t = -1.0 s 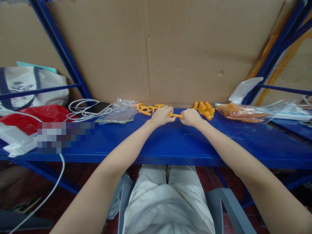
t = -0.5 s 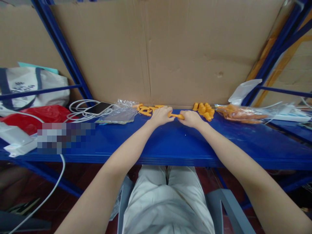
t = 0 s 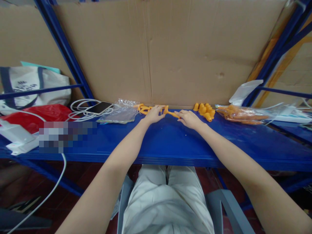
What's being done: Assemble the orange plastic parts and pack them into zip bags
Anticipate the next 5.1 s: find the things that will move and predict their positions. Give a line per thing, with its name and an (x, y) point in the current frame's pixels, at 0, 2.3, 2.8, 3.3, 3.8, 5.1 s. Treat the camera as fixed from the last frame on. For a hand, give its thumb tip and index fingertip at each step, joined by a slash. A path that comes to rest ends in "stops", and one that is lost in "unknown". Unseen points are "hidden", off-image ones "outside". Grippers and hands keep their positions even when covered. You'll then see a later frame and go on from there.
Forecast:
orange T-handle corkscrew: (167, 111) (185, 111) stops
orange plastic cap: (176, 115) (189, 115) stops
left hand: (163, 115)/(164, 107) (162, 115)/(163, 116) (162, 116)/(163, 116) (163, 115)/(163, 116) (163, 116)/(163, 116) (166, 120)/(160, 122)
right hand: (178, 119)/(174, 112) (186, 114)/(186, 113) (191, 113)/(190, 110) (188, 117)/(187, 114) (192, 111)/(194, 110) (198, 108)/(200, 103)

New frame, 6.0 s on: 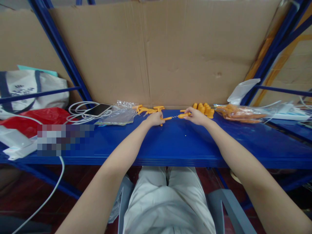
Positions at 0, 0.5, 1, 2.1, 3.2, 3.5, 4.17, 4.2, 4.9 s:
orange T-handle corkscrew: (164, 120) (165, 118) (166, 116) (166, 115) stops
left hand: (162, 122)/(162, 120) (164, 120)/(166, 117) (165, 119)/(166, 115) stops
right hand: (183, 117)/(183, 113) (181, 117)/(181, 113) (180, 116)/(180, 113) (181, 112)/(182, 114) (180, 113)/(180, 113) (181, 108)/(182, 118) (181, 109)/(181, 116) (180, 111)/(181, 114) (179, 112)/(180, 113)

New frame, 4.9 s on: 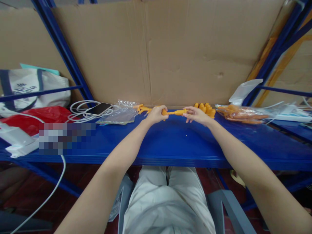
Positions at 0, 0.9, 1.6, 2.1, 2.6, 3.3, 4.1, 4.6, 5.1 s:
orange T-handle corkscrew: (166, 113) (167, 114) (181, 107) (181, 111) stops
orange plastic cap: (179, 112) (179, 114) (189, 110) (187, 112) (185, 115) (185, 116) (185, 116) (185, 116) hidden
orange T-handle corkscrew: hidden hidden hidden hidden (158, 116) (159, 120) (161, 120) (163, 120) (165, 119)
orange plastic cap: hidden hidden hidden hidden hidden hidden hidden (205, 116) (185, 116)
left hand: (166, 116)/(166, 113) (166, 116)/(166, 112) (159, 116)/(162, 112) (158, 118)/(161, 118) (156, 119)/(159, 119) (161, 119)/(156, 119) (158, 121)/(158, 122) (161, 121)/(161, 122) (165, 119)/(164, 119)
right hand: (180, 112)/(181, 113) (180, 112)/(180, 113) (187, 110)/(185, 107) (185, 115)/(182, 115) (186, 116)/(183, 112) (188, 118)/(190, 113) (204, 115)/(208, 107) (201, 117)/(202, 112) (187, 117)/(184, 115)

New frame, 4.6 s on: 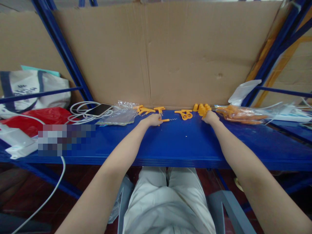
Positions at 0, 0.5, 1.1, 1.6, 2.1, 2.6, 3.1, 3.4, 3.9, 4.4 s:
orange T-handle corkscrew: (162, 121) (165, 119) (167, 117) stops
orange plastic cap: (204, 116) (185, 116) (181, 117) stops
left hand: (161, 122)/(160, 123) (165, 120)/(164, 119) (167, 120)/(168, 115) (166, 119)/(166, 114) stops
right hand: (201, 117)/(202, 113) (187, 118)/(183, 115) (183, 119)/(178, 115) (183, 117)/(181, 112) (181, 112)/(181, 114) (181, 110)/(183, 119) (180, 115)/(181, 116) (180, 113)/(183, 120) (181, 111)/(184, 118) (180, 114)/(180, 113)

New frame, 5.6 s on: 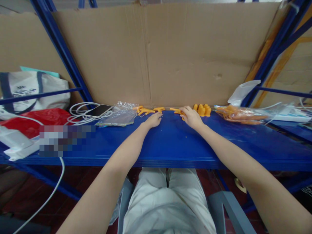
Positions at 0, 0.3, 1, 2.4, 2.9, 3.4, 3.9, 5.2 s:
orange plastic cap: (183, 113) (182, 115) (180, 118) stops
orange T-handle corkscrew: hidden hidden (166, 118) (158, 117) (155, 118) (153, 116) (152, 116) (161, 114)
left hand: (160, 118)/(163, 116) (160, 119)/(161, 118) (168, 119)/(166, 123) (156, 119)/(153, 116) (155, 119)/(150, 115) (150, 116)/(148, 113) (150, 117)/(146, 114) (159, 115)/(160, 112)
right hand: (181, 114)/(178, 110) (180, 115)/(177, 115) (180, 119)/(177, 116) (183, 117)/(180, 114) (208, 110)/(205, 105) unknown

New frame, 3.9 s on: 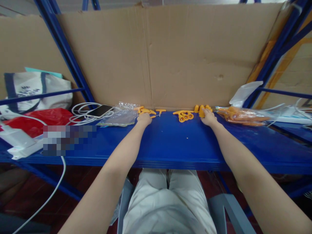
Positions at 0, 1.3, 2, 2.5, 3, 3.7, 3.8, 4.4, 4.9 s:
orange T-handle corkscrew: (153, 117) (162, 114) (166, 116) stops
orange plastic cap: hidden (197, 110) (185, 116) (183, 117) stops
left hand: (151, 117)/(148, 115) (160, 116)/(161, 112) (164, 117)/(165, 114) (167, 118)/(169, 115) stops
right hand: (200, 116)/(201, 108) (196, 112)/(194, 106) (186, 117)/(180, 113) (182, 119)/(177, 113) (182, 119)/(177, 116) (181, 117)/(178, 112) (181, 118)/(179, 111) (183, 109)/(185, 115) (183, 115)/(183, 116)

